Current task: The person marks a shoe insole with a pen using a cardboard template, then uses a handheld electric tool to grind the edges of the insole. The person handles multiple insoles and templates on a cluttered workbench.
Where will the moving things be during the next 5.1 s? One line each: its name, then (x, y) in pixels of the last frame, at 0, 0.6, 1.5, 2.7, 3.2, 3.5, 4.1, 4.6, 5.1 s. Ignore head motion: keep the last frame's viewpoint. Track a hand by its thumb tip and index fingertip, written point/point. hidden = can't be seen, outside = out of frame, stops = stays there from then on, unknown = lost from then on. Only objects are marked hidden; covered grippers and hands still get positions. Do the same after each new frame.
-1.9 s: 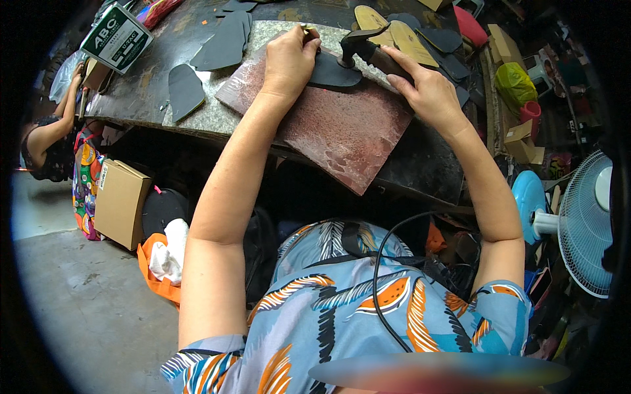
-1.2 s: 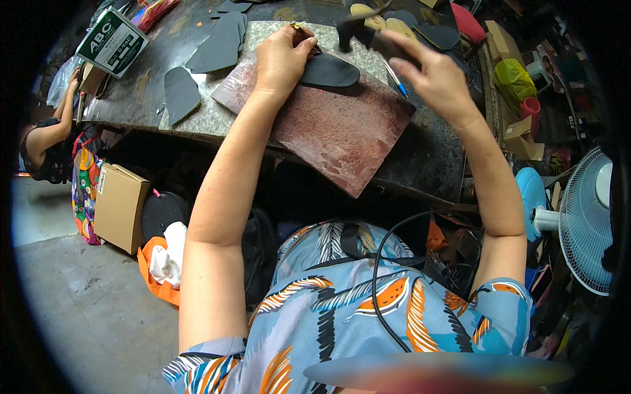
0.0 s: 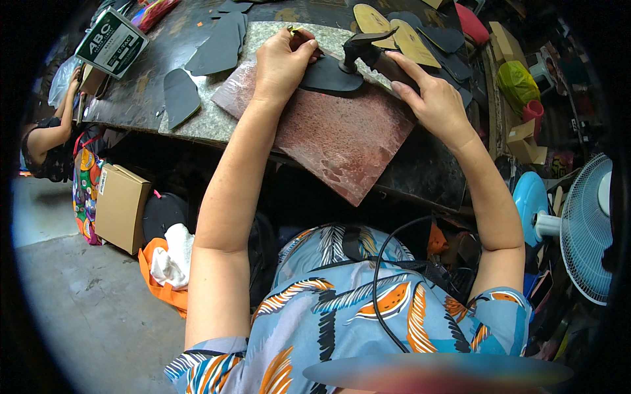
claw hammer with wooden handle: (381, 61) (401, 15) (387, 56) (393, 64) (398, 56) (393, 67) (408, 53) (411, 47) (400, 73)
metal hole punch with yellow band: (299, 36) (317, 32) (312, 36) (316, 36) (321, 35) (316, 38) (330, 35) stops
left hand: (313, 41)/(311, 40) (327, 42)/(318, 36) (325, 43)/(320, 40) (327, 44)/(322, 40) (333, 45)/(327, 38) (329, 42)/(326, 42) (338, 47)/(333, 41) (338, 45)/(334, 42) (339, 41)/(335, 40)
right hand: (395, 85)/(389, 53) (416, 45)/(414, 10) (401, 73)/(397, 43) (406, 84)/(402, 56) (409, 80)/(406, 46) (404, 92)/(401, 62) (416, 79)/(414, 48) (425, 76)/(421, 44) (413, 91)/(411, 59)

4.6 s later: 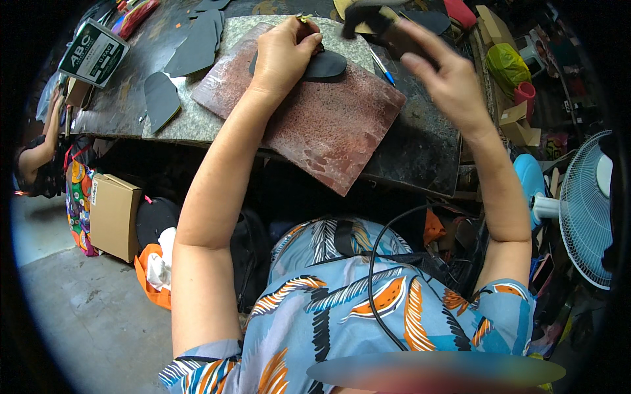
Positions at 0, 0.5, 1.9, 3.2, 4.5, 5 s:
claw hammer with wooden handle: (391, 31) (382, 58) (378, 57) (345, 31) (361, 81) (380, 95)
metal hole punch with yellow band: (307, 26) (306, 26) (280, 36) (272, 59) (267, 104) (268, 107)
dark gray leather shoe piece: (314, 65) (314, 65) (305, 68) (312, 66) (305, 102) (287, 125)
reddish-brown cutting board: (306, 111) (306, 111) (303, 115) (272, 84) (261, 67) (256, 66)
left hand: (317, 34)/(312, 31) (317, 30)/(313, 29) (287, 43)/(286, 38) (282, 58)/(284, 55) (281, 107)/(282, 97) (272, 125)/(277, 116)
right hand: (408, 59)/(402, 27) (397, 75)/(393, 43) (392, 69)/(381, 75) (337, 59)/(344, 52) (354, 104)/(347, 96) (397, 117)/(389, 81)

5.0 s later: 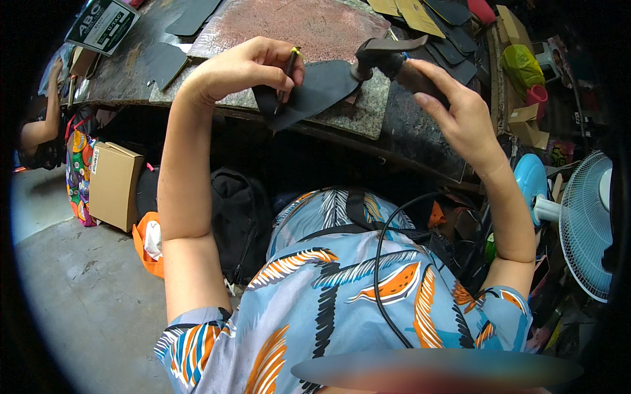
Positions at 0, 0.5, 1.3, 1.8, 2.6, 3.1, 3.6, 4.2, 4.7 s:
claw hammer with wooden handle: (402, 72) (397, 77) (395, 72) (423, 49) (410, 58) (405, 68) (413, 65) (409, 74) (485, 39)
metal hole punch with yellow band: (289, 71) (295, 26) (305, 41) (334, 39) (325, 37) (324, 38) (328, 36) (319, 35) (351, 40)
dark gray leather shoe piece: (308, 91) (307, 85) (320, 88) (339, 82) stops
left hand: (292, 88)/(296, 82) (313, 40)/(313, 30) (323, 48)/(320, 43) (339, 48)/(334, 43) (338, 46)/(334, 41) (335, 44)/(332, 38) (342, 45)/(337, 39) (339, 42)/(338, 37) (355, 49)/(350, 42)
right hand: (417, 94)/(412, 60) (409, 101)/(407, 65) (407, 95)/(404, 61) (430, 79)/(432, 37) (424, 84)/(418, 51) (418, 92)/(416, 56) (424, 89)/(421, 52) (418, 96)/(418, 59) (481, 76)/(485, 31)

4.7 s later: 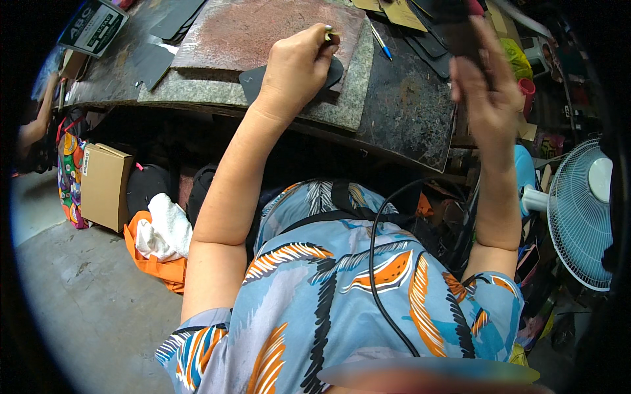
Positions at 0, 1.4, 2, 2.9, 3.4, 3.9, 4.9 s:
claw hammer with wooden handle: (459, 30) (386, 70) (386, 69) (416, 44) (389, 65) (485, 41) (392, 65)
metal hole punch with yellow band: (329, 36) (329, 152) (302, 37) (341, 34) (309, 29) (346, 35) (319, 28)
dark gray leather shoe piece: (329, 75) (330, 99) (328, 100) (336, 101) stops
left hand: (333, 45)/(328, 39) (329, 145)/(327, 141) (316, 43)/(316, 41) (340, 44)/(332, 40) (324, 35)/(322, 34) (346, 42)/(340, 35) (333, 39)/(330, 33)
right hand: (456, 66)/(460, 22) (399, 93)/(397, 56) (395, 91)/(394, 57) (419, 68)/(422, 28) (398, 88)/(397, 54) (466, 64)/(473, 18) (405, 89)/(403, 58)

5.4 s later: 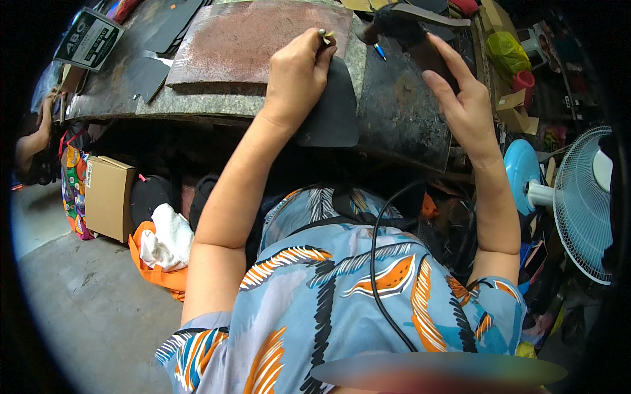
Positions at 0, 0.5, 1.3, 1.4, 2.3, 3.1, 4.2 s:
claw hammer with wooden handle: (421, 47) (380, 68) (390, 42) (402, 33) (379, 62) (410, 56) (381, 66)
metal hole punch with yellow band: (326, 39) (286, 41) (290, 37) (290, 36) (293, 35) (298, 40) (299, 47)
dark gray leather shoe piece: (332, 106) (345, 97) (346, 96) (346, 96) (346, 96) (348, 91) (348, 96)
left hand: (333, 48)/(326, 41) (304, 44)/(304, 40) (306, 40)/(305, 38) (306, 40)/(305, 38) (307, 38)/(309, 35) (309, 45)/(307, 40) (311, 52)/(311, 50)
right hand: (424, 76)/(426, 41) (393, 89)/(389, 54) (403, 74)/(398, 38) (418, 65)/(415, 25) (390, 84)/(387, 50) (411, 71)/(404, 68) (396, 87)/(393, 55)

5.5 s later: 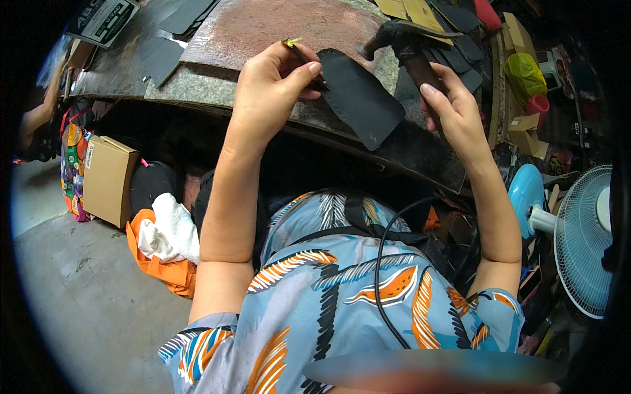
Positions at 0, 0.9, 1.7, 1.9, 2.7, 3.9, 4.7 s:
claw hammer with wooden handle: (415, 64) (396, 75) (408, 70) (405, 75) (420, 63) (411, 78) (436, 61)
metal hole punch with yellow band: (301, 55) (294, 39) (307, 36) (302, 35) (318, 34) (306, 34) (356, 49)
left hand: (318, 64)/(317, 60) (310, 44)/(310, 40) (319, 39)/(318, 35) (317, 37)/(317, 37) (329, 41)/(326, 36) (324, 37)/(324, 38) (346, 55)/(348, 47)
right hand: (421, 86)/(417, 70) (408, 101)/(409, 77) (418, 94)/(419, 55) (415, 99)/(415, 62) (426, 92)/(430, 53) (420, 104)/(421, 66) (441, 89)/(450, 41)

